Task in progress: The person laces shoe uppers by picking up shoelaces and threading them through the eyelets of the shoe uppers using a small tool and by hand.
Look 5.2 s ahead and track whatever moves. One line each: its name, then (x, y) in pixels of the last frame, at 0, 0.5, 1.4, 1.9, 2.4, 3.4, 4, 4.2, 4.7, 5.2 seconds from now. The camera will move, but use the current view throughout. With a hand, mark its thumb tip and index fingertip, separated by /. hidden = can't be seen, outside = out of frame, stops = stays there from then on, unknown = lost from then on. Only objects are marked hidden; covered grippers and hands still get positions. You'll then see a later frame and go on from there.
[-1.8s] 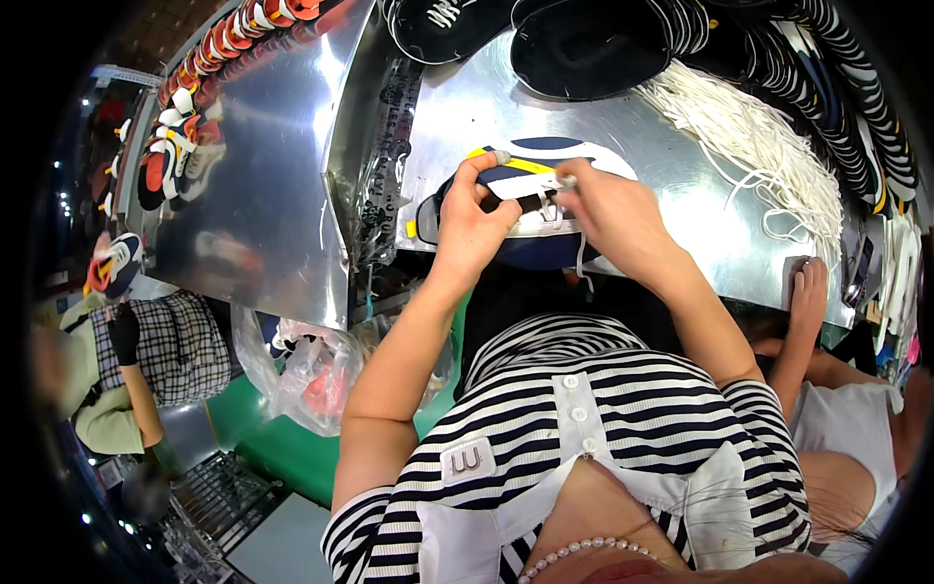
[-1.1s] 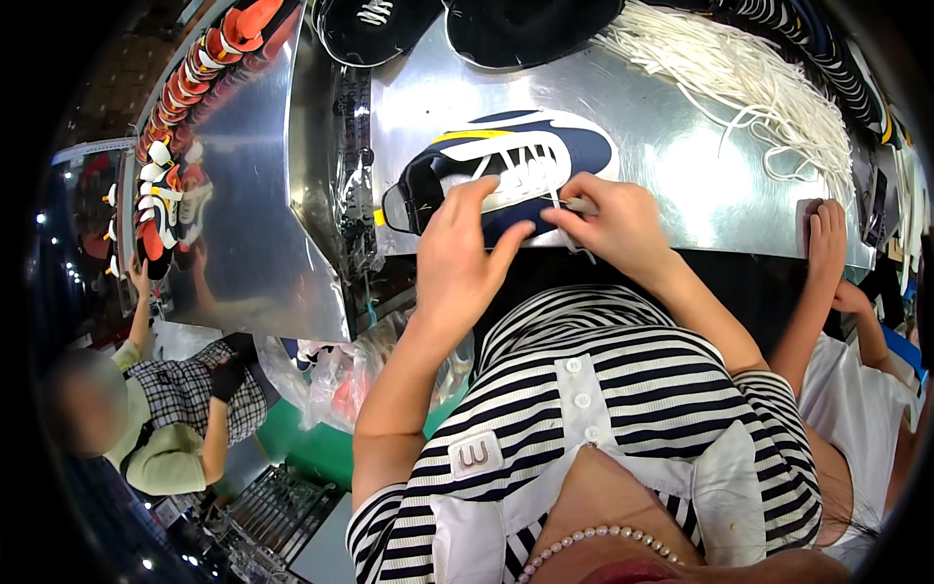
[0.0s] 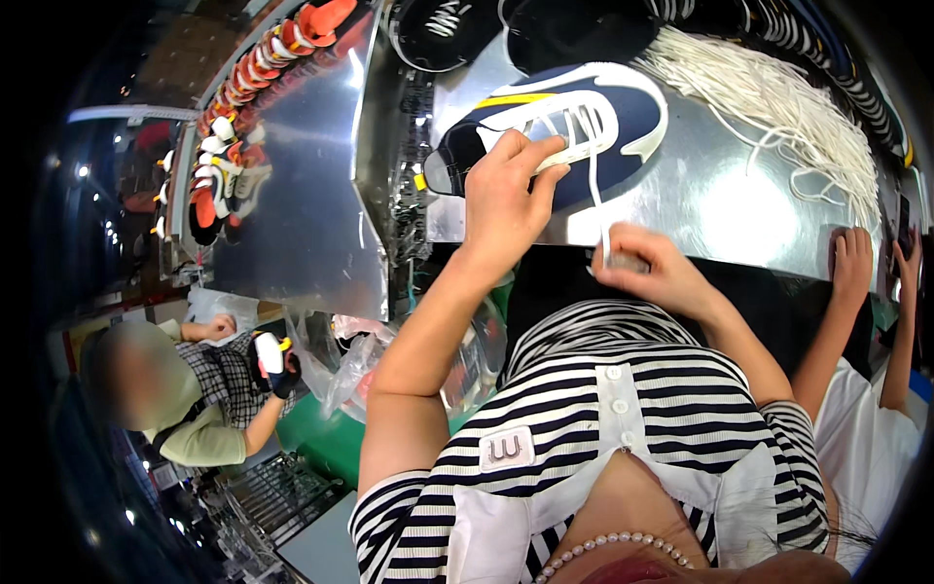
navy, white and yellow shoe upper: (552, 134) (556, 170) (560, 164) (560, 168) (556, 167) (555, 163) (579, 175) (545, 178) (548, 194) (538, 170)
white shoelace: (587, 149) (581, 166) (587, 150) (588, 160) hidden hidden hidden (573, 172) (584, 198) (578, 169)
small metal lacing hook tool: (625, 261) (613, 166) (620, 198) (622, 204) hidden hidden hidden hidden hidden (590, 135)
left hand: (561, 178)/(559, 152) (583, 197)/(572, 175) (588, 188)/(566, 178) (592, 196)/(570, 186) (598, 209)/(586, 207) (594, 186)/(584, 179) (602, 203)/(600, 180) (552, 173)/(538, 145) (575, 179)/(540, 151) (570, 159)/(536, 134)
right hand: (599, 268)/(602, 264) (597, 168)/(596, 155) (613, 197)/(618, 193) (618, 203)/(620, 200) (622, 188)/(619, 186) (611, 166)/(605, 156) (668, 110)/(667, 94) (590, 128)/(592, 119) (583, 161)/(582, 156) (588, 139)/(591, 136)

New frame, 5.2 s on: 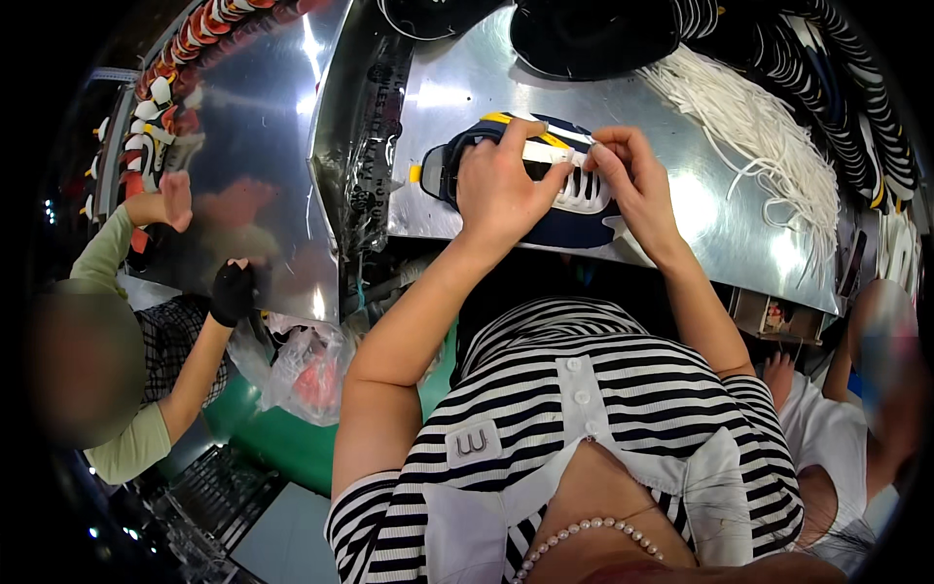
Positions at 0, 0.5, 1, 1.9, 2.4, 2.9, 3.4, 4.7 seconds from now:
navy, white and yellow shoe upper: (533, 178) (539, 194) (535, 187) (547, 193) (559, 185) (551, 184) (553, 189) (563, 190)
white shoelace: (578, 184) (580, 205) (558, 194) (566, 195) (583, 184) (574, 188) (568, 181) (589, 202)
small metal lacing hook tool: (598, 152) (611, 194) (600, 194) (581, 193) (590, 208) (597, 222) (595, 190) (599, 230)
left hand: (568, 171)/(535, 137) (561, 189)/(539, 152) (539, 180)/(531, 148) (561, 188)/(537, 140) (548, 139)/(532, 128) (553, 223)/(542, 205) (555, 219)/(541, 203) (560, 239)/(563, 219)
right hand: (597, 156)/(597, 152) (597, 192)/(599, 187) (563, 182)/(574, 171) (586, 191)/(581, 174) (569, 247)/(569, 238) (573, 223)/(572, 220) (570, 187)/(566, 185) (597, 228)/(592, 230)

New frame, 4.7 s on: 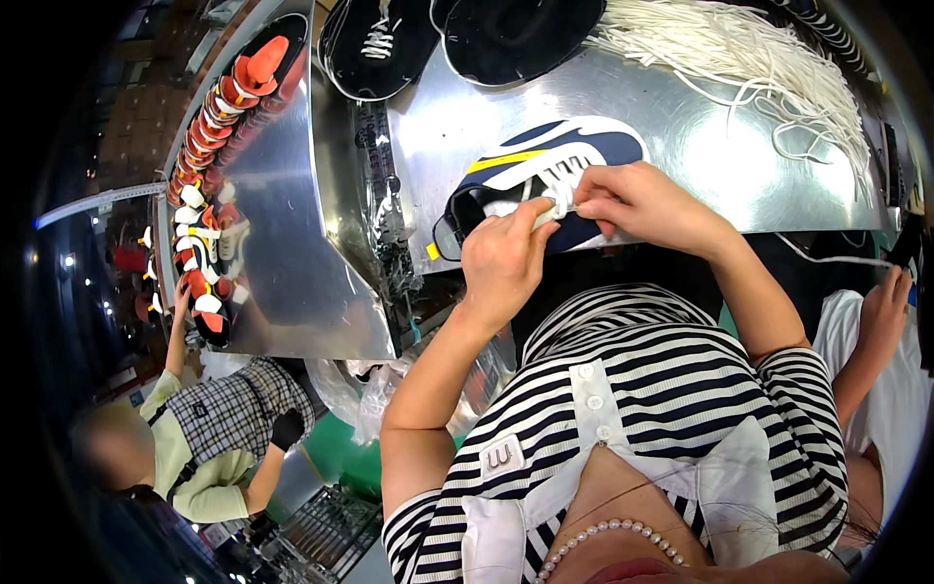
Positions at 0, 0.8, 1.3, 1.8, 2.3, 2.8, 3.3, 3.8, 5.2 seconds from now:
navy, white and yellow shoe upper: (540, 178) (555, 199) (512, 153) (375, 28) (388, 35) stops
navy, white and yellow shoe upper: hidden hidden hidden (508, 35) (530, 35) (469, 13) (543, 140) (584, 112) (528, 153)
white shoelace: (560, 182) (586, 188) (562, 129) (456, 65) (392, 38) stops
small metal lacing hook tool: (587, 206) (599, 123) (606, 115) (616, 149) (620, 143) (751, 127) hidden hidden (599, 125)
left hand: (552, 226)/(546, 207) (550, 250)/(530, 233) (478, 175)/(468, 151) (424, 7)/outside outside (487, 31)/(479, 5) (475, 178)/(491, 160) (519, 187)/(524, 165) (548, 122)/(564, 134)
right hand: (582, 205)/(582, 208) (603, 135)/(599, 123) (622, 128)/(601, 124) (621, 158)/(613, 145) (622, 153)/(612, 141) (743, 128)/(739, 109) (715, 123)/(716, 112) (719, 79)/(714, 74) (574, 129)/(584, 107)

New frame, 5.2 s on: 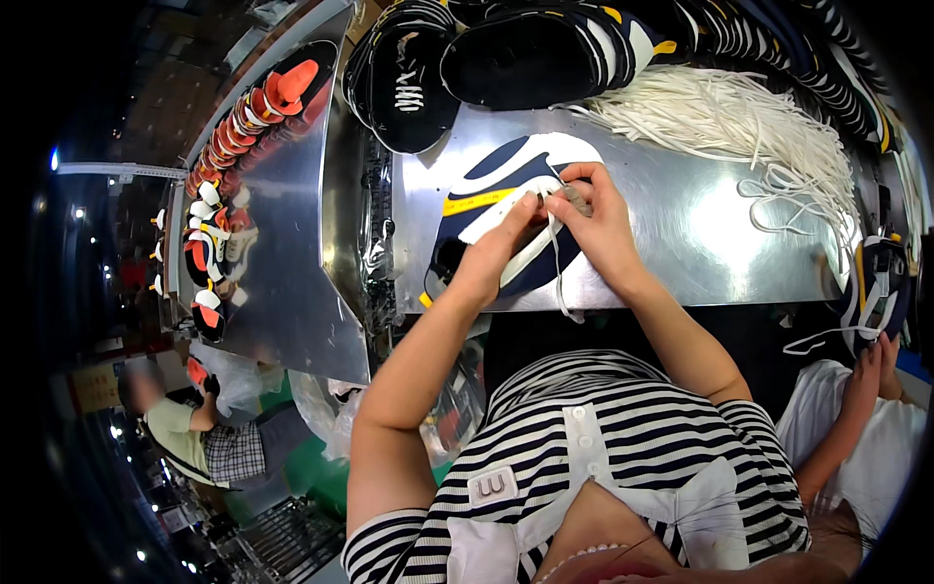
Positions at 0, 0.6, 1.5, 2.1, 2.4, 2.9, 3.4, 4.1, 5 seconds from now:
navy, white and yellow shoe upper: (514, 216) (507, 241) (507, 273) (501, 224) (500, 228) (493, 215) (489, 193) (508, 225) (510, 233)
white shoelace: (558, 255) (537, 296) (561, 275) (537, 275) (539, 278) (535, 270) (531, 243) (584, 262) (563, 204)
small metal lacing hook tool: (574, 199) (572, 253) (590, 209) (599, 185) (592, 181) (608, 205) (560, 271) (610, 234) (596, 230)
left hand: (526, 194)/(545, 203) (532, 251)/(535, 236) (553, 269)/(550, 237) (502, 232)/(501, 228) (508, 236)/(507, 223) (513, 254)/(501, 236) (508, 247)/(495, 226) (527, 258)/(519, 238) (550, 223)/(533, 222)
right hand: (549, 201)/(562, 181) (552, 258)/(568, 237) (559, 244)/(567, 228) (561, 202)/(571, 183) (555, 200)/(567, 186) (581, 201)/(582, 194) (540, 284)/(549, 290) (582, 246)/(582, 238) (586, 228)/(588, 222)

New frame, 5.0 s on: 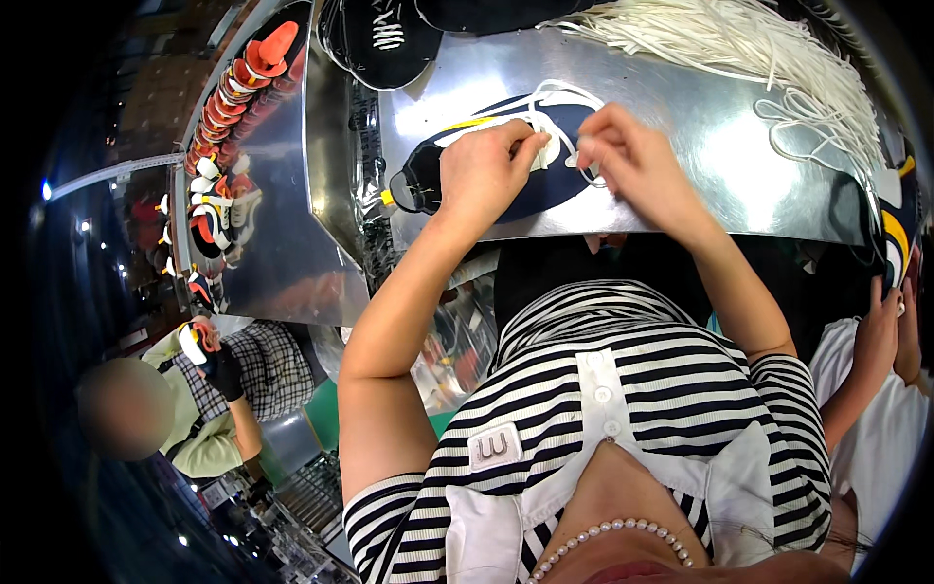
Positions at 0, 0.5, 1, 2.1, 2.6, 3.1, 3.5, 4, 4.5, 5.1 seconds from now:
navy, white and yellow shoe upper: (508, 158) (511, 156) (505, 165) (473, 158) (483, 152) (493, 152) (545, 147) (552, 119) (530, 146) (514, 147)
white shoelace: (558, 120) (548, 124) (545, 137) (573, 173) (566, 183) (555, 181) (390, 154) (547, 136) (575, 163) (560, 158)
small metal lacing hook tool: (595, 146) (573, 163) hidden (622, 86) (626, 94) (632, 108) (684, 102) hidden hidden hidden
left hand: (545, 141)/(527, 142) (540, 149)/(528, 145) (527, 176)/(536, 154) (548, 141)/(548, 154) (516, 126)/(518, 123) (487, 135)/(488, 133) (271, 191)/(268, 191) (481, 101)/(475, 93) (516, 131)/(512, 130) (559, 128)/(551, 119)
right hand: (584, 143)/(586, 138) (572, 170)/(576, 168) (574, 173)/(581, 160) (586, 100)/(603, 83) (595, 99)/(611, 93) (603, 115)/(617, 109) (658, 107)/(662, 105) (660, 90)/(654, 72) (568, 127)/(559, 104) (573, 142)/(569, 122)

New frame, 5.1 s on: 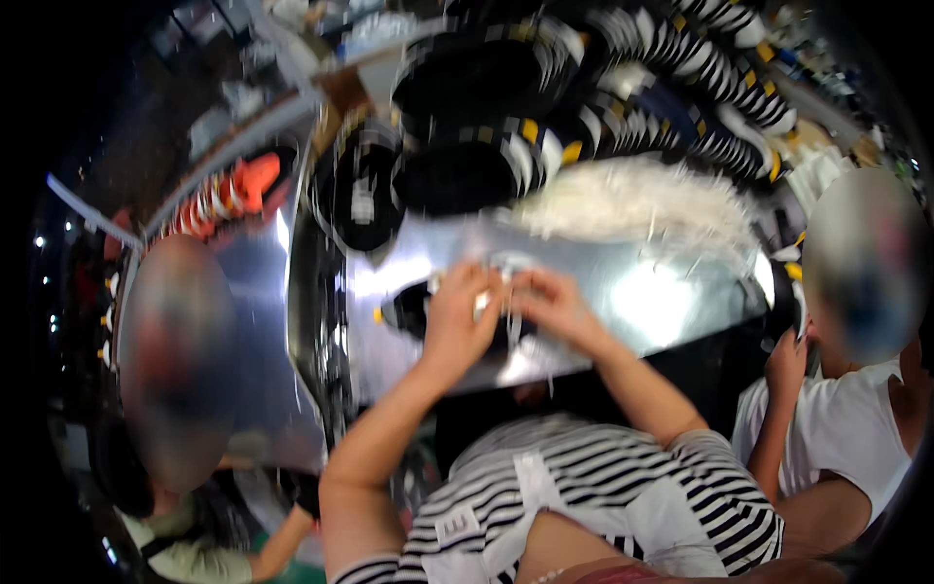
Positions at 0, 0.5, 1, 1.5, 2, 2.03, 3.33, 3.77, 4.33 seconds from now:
navy, white and yellow shoe upper: (474, 310) (479, 301) (471, 321) (465, 320) (464, 324) (465, 323) (465, 337) (471, 332) (461, 333)
white shoelace: (514, 314) (516, 297) (509, 323) (502, 344) (506, 344) (507, 344) (409, 312) (508, 329) (493, 336)
small metal lacing hook tool: hidden (538, 273) (515, 289) (502, 304) (515, 320) (516, 320) (486, 283) (485, 275) (506, 350)
left hand: (501, 295)/(495, 289) (469, 305)/(461, 293) (460, 281)/(482, 314) (474, 315)/(477, 320) (474, 324)/(475, 322) (475, 325)/(475, 323) (286, 342)/(281, 323) (478, 357)/(472, 349) (477, 355)/(462, 346)
right hand: (510, 305)/(506, 291) (515, 284)/(513, 272) (492, 299)/(497, 283) (486, 313)/(489, 291) (502, 320)/(507, 314) (502, 320)/(507, 315) (487, 288)/(489, 284) (492, 283)/(490, 274) (509, 354)/(508, 350)

